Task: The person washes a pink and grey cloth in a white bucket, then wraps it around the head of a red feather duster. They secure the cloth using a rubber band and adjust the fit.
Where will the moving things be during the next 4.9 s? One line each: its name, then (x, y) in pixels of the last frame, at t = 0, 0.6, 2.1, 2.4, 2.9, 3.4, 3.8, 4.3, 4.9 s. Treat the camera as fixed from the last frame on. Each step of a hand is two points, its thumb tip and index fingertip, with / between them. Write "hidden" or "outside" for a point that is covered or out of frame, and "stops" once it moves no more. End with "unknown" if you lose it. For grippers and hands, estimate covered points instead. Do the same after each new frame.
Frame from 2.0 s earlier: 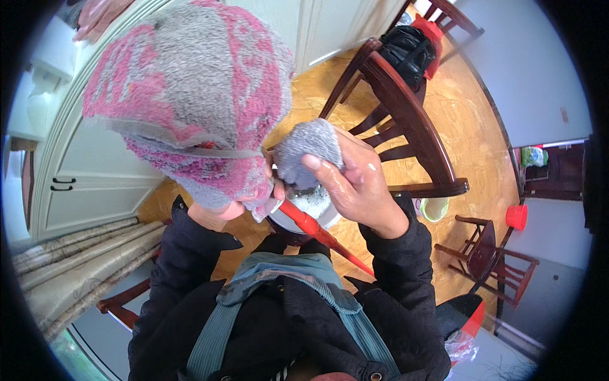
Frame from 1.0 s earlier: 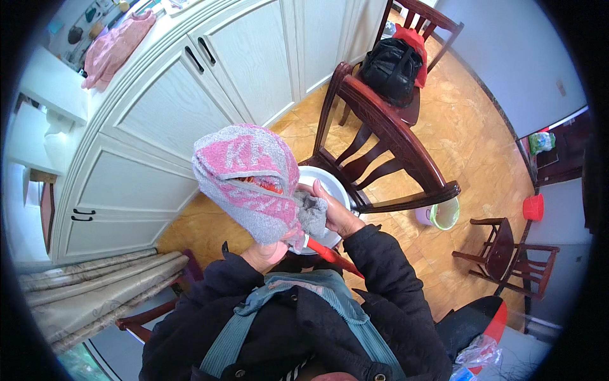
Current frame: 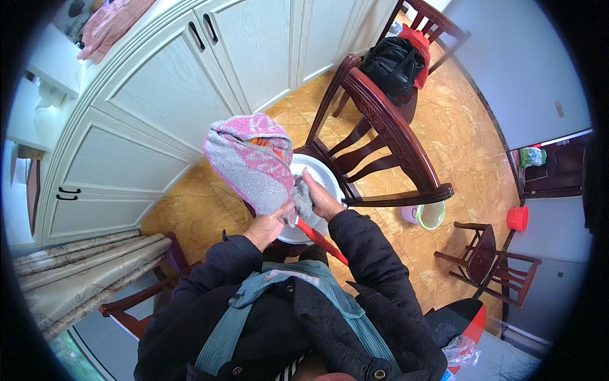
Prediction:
red-handled duster: (308, 231) (303, 227) (306, 231) (310, 233) (311, 236) (318, 243) (315, 242) (312, 234) (308, 222)
pink and grey patterned towel: (250, 160) (247, 159) (259, 165) (263, 164) (263, 164) (270, 165) (268, 167) (262, 171) (253, 124)
plain grey cloth: (302, 198) (300, 190) (307, 206) (309, 208) (311, 208) (314, 207) (310, 210) (305, 212) (313, 181)
left hand: (288, 204)/(289, 195) (285, 201)/(287, 190) (295, 211)/(292, 195) (298, 211)/(297, 194) (299, 211)/(298, 199) (305, 213)/(300, 194) (302, 211)/(299, 198) (300, 212)/(299, 200) (291, 186)/(288, 170)
right hand: (303, 171)/(286, 177) (319, 174)/(296, 173) (303, 182)/(294, 178) (306, 186)/(299, 167) (308, 174)/(294, 179) (307, 183)/(294, 182) (309, 184)/(304, 190) (307, 182)/(303, 189) (326, 176)/(323, 178)

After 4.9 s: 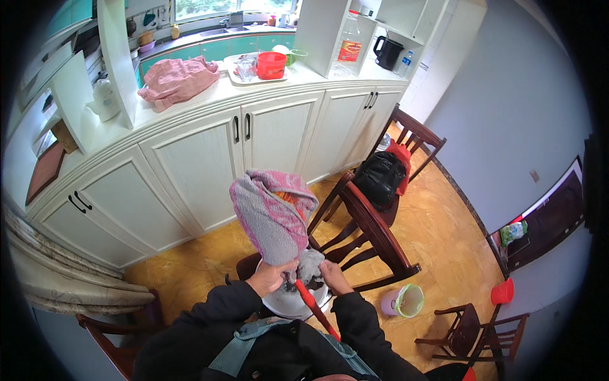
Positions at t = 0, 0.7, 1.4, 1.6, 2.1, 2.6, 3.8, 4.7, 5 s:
red-handled duster: (304, 293) (303, 286) (297, 290) (299, 296) (286, 300) (285, 301) (285, 297) (316, 316) (319, 311)
pink and grey patterned towel: (272, 213) (277, 189) (272, 189) (274, 201) (258, 201) (251, 199) (253, 204) (274, 228) (274, 232)
plain grey cloth: (309, 266) (313, 252) (322, 255) (314, 254) (310, 243) (323, 256) (356, 245) (302, 229) (299, 229)
left hand: (295, 264)/(293, 253) (293, 250)/(297, 237) (290, 249)/(293, 237) (292, 261)/(294, 248) (277, 260)/(281, 251) (275, 259)/(276, 250) (284, 247)/(281, 244) (326, 290)/(330, 269) (327, 287)/(331, 271)
right hand: (318, 264)/(315, 267) (323, 246)/(317, 244) (324, 217)/(328, 212) (314, 208)/(317, 205) (326, 232)/(323, 224) (354, 226)/(346, 228) (362, 244)/(370, 213) (281, 161)/(263, 150) (250, 167)/(246, 139)

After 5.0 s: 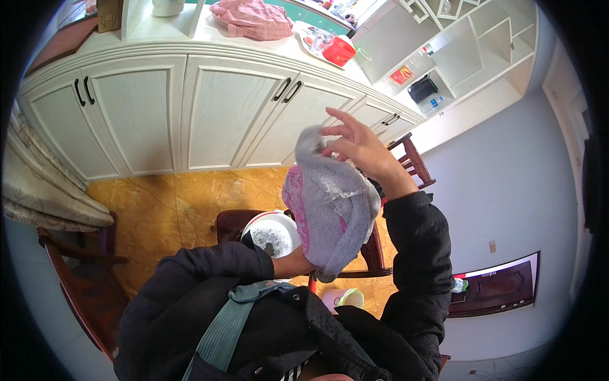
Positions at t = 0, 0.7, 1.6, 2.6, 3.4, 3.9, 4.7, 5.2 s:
red-handled duster: (312, 283) (315, 292) (302, 287) (303, 293) (305, 297) (304, 289) (311, 267) (324, 293)
pink and grey patterned towel: (295, 198) hidden (321, 216) (280, 216) (339, 230) (342, 237) (303, 246) (302, 195)
plain grey cloth: (337, 205) (343, 214) (285, 186) (256, 201) (304, 195) (290, 205) (321, 198) (345, 194)
left hand: (329, 263)/(332, 249) (325, 264)/(332, 252) (302, 212)/(309, 201) (296, 218)/(303, 201) (298, 222)/(306, 201) (299, 228)/(308, 205) (306, 250)/(314, 225) (336, 249)/(336, 234)
right hand: (337, 138)/(333, 111) (389, 145)/(373, 140) (383, 171)/(384, 162) (342, 193)/(336, 172) (436, 138)/(424, 137) (369, 224)/(363, 219) (325, 253)/(328, 251) (317, 252)/(332, 236)

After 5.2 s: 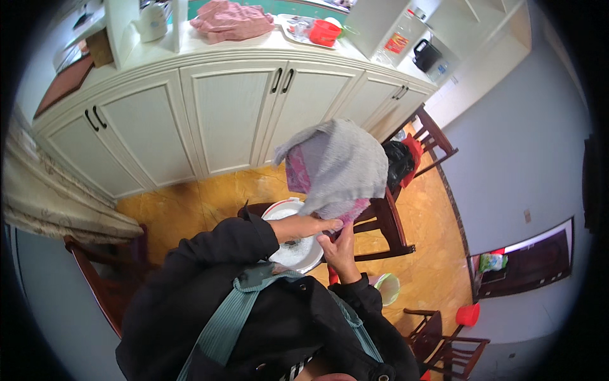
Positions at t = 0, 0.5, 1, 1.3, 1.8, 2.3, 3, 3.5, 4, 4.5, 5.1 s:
red-handled duster: (333, 273) (342, 266) (350, 266) (361, 265) (368, 263) (349, 250) (351, 257) (339, 262) (336, 244) (329, 257) (329, 249)
pink and grey patterned towel: (299, 173) (326, 178) (344, 189) (366, 181) (364, 176) (364, 198) (389, 174) (372, 175) (349, 175) (366, 177) (343, 179)
plain grey cloth: (343, 167) (364, 167) (375, 167) (395, 163) (395, 150) (358, 148) (362, 136) (345, 141) (323, 134) (321, 160) (313, 145)
left hand: (339, 225)/(342, 210) (356, 234)/(364, 208) (357, 243)/(366, 222) (333, 173)/(325, 155) (306, 170)/(309, 160) (347, 212)/(349, 209) (347, 209)/(346, 188) (343, 213)/(348, 211) (325, 188)/(332, 173) (325, 224)/(325, 222) (327, 208)/(333, 200)
right hand: (321, 230)/(335, 212) (339, 232)/(350, 215) (354, 226)/(358, 215) (370, 219)/(373, 216) (388, 202)/(389, 201) (367, 192)/(368, 179) (355, 181)/(371, 167) (355, 164)/(362, 160) (332, 181)/(349, 157) (345, 165)/(338, 156) (328, 192)/(334, 171)

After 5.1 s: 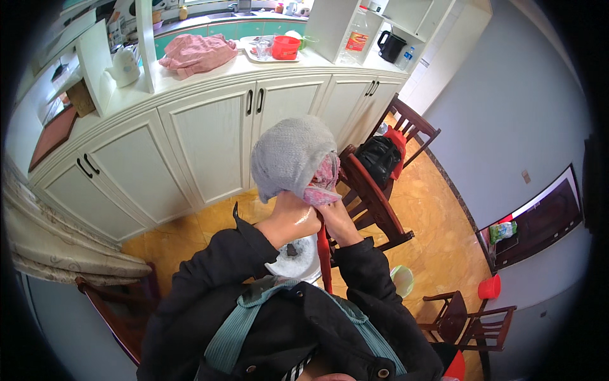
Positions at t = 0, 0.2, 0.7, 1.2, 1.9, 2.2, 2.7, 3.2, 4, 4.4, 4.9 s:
red-handled duster: (324, 250) (324, 250) (318, 250) (275, 203) (281, 186) (284, 179) (288, 167) (318, 239) (320, 242) (321, 250) (324, 265)
pink and grey patterned towel: (324, 181) (335, 184) (308, 186) (296, 192) (282, 204) (305, 179) (305, 164) (299, 171) (317, 180) (309, 182) (309, 184)
plain grey cloth: (288, 155) (290, 164) (273, 163) (275, 161) (254, 152) (268, 143) (276, 139) (274, 150) (271, 160) (270, 163) (270, 168)
left hand: (313, 211)/(318, 203) (311, 219)/(312, 212) (304, 223)/(309, 203) (280, 235)/(278, 220) (310, 184)/(309, 179) (334, 189)/(339, 171) (316, 180)/(316, 171) (313, 181)/(315, 182) (317, 193)/(313, 184) (310, 193)/(306, 182) (316, 196)/(312, 186)
right hand: (310, 196)/(314, 176) (315, 186)/(311, 175) (300, 208)/(298, 185) (289, 203)/(306, 183) (276, 214)/(291, 194) (293, 198)/(310, 181) (308, 184)/(313, 174) (325, 200)/(341, 171) (334, 181)/(342, 176) (324, 209)/(321, 190) (317, 221)/(313, 206)

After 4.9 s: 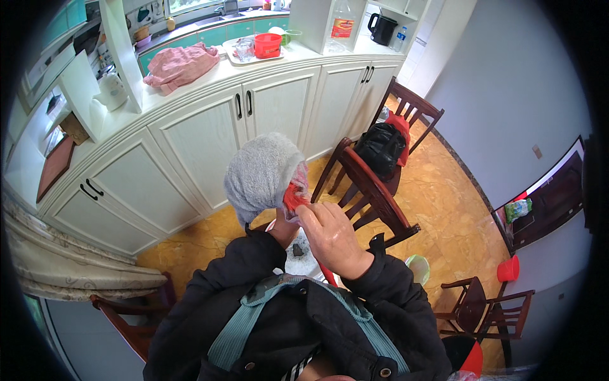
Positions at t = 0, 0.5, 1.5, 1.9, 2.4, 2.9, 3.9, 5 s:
red-handled duster: (324, 269) (298, 189) (322, 253) (324, 256) (328, 265) (325, 260) (326, 256) (330, 254)
pink and grey patterned towel: (298, 188) (304, 180) (308, 203) (304, 206) (303, 216) (307, 209) (310, 200) (318, 211)
plain grey cloth: (261, 173) (265, 173) (268, 174) (271, 172) (277, 174) (267, 173) (265, 173) (273, 173)
left hand: (311, 198)/(306, 187) (313, 197)/(308, 186) (312, 211)/(314, 202) (304, 216)/(314, 208) (311, 214)/(322, 214) (304, 215)/(317, 207) (308, 208)/(316, 195) (324, 197)/(319, 181)
right hand: (305, 228)/(298, 214) (287, 231)/(282, 220) (316, 179)/(316, 184) (318, 199)/(322, 195) (322, 210)/(330, 200) (339, 207)/(339, 205) (343, 245)/(341, 242) (319, 200)/(326, 190)

